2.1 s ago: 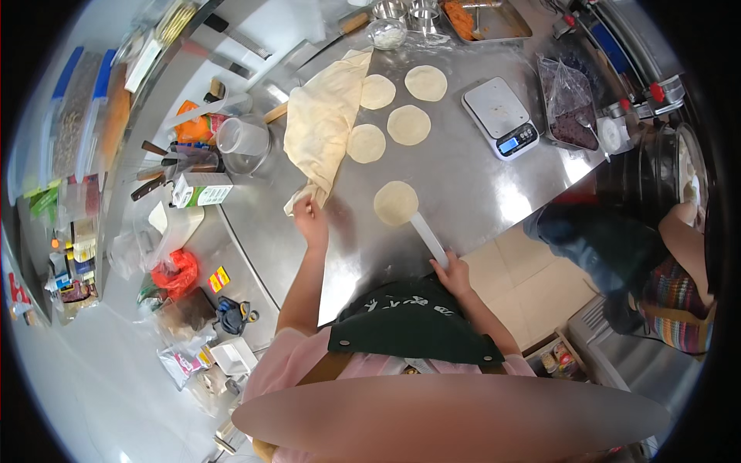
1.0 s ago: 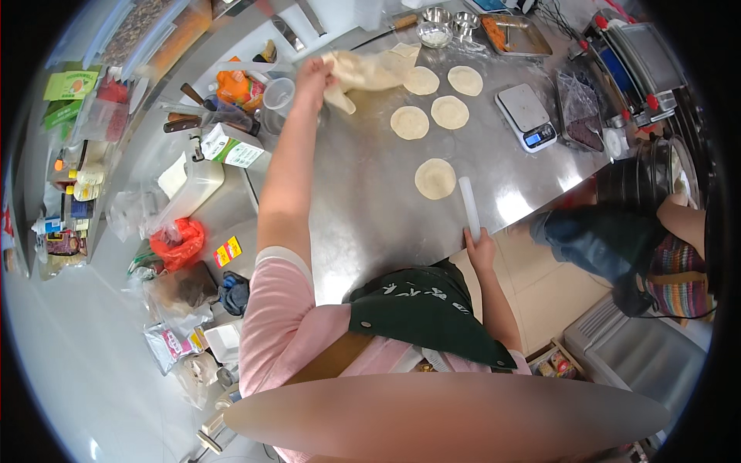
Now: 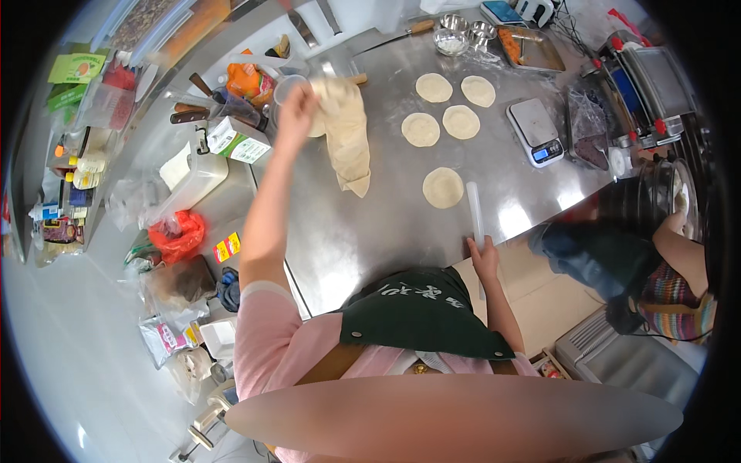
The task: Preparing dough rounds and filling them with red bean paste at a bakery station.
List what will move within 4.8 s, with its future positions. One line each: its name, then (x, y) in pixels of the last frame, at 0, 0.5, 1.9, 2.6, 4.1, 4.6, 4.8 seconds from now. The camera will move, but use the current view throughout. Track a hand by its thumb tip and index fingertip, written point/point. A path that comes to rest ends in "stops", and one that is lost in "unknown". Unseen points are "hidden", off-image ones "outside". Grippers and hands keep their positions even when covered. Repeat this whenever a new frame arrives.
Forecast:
cream cloth: (344, 130) (344, 137) (268, 197) stops
white rolling pin: (476, 220) (416, 163) (323, 92) stops
left hand: (317, 97)/(316, 93) (367, 193)/(368, 179) (311, 227)/(291, 225) (311, 223)/(292, 222) (334, 282)/(317, 267) stops
right hand: (469, 239)/(479, 244) (416, 193)/(423, 177) (345, 127)/(342, 103) (339, 132)/(346, 108) (410, 256)/(416, 231) stops

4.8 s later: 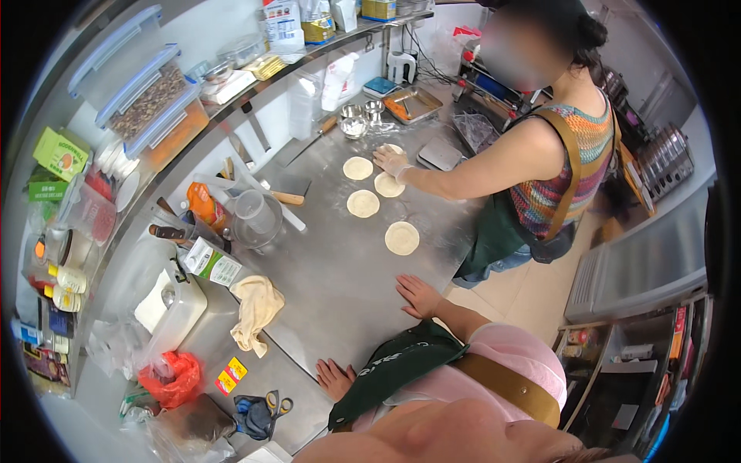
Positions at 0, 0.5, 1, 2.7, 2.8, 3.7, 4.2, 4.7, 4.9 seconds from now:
left hand: (349, 367)/(328, 360) (349, 369)/(328, 362) (347, 369)/(327, 362) (330, 329)/(310, 330) stops
right hand: (405, 309)/(399, 286) (404, 311)/(398, 288) (404, 311)/(398, 288) (433, 265)/(437, 247) (432, 265)/(437, 247) unknown

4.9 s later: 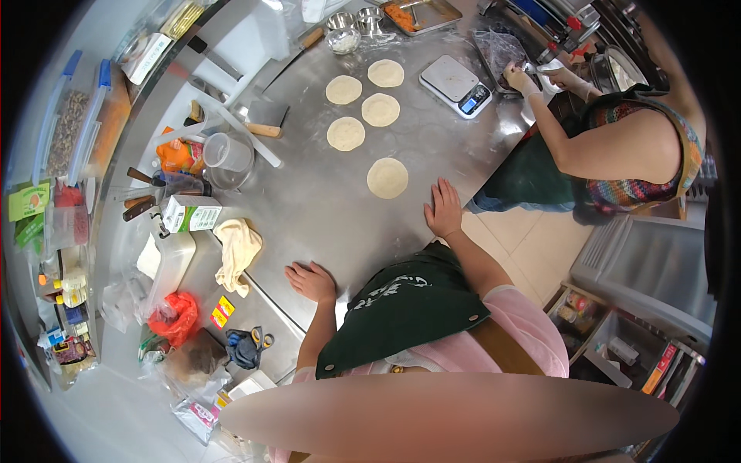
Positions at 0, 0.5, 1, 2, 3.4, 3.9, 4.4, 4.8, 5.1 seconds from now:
left hand: (311, 263)/(292, 263) (311, 263)/(291, 263) (311, 263)/(291, 263) (311, 263)/(291, 263) (310, 264)/(290, 265) (269, 285)/(257, 300) unknown

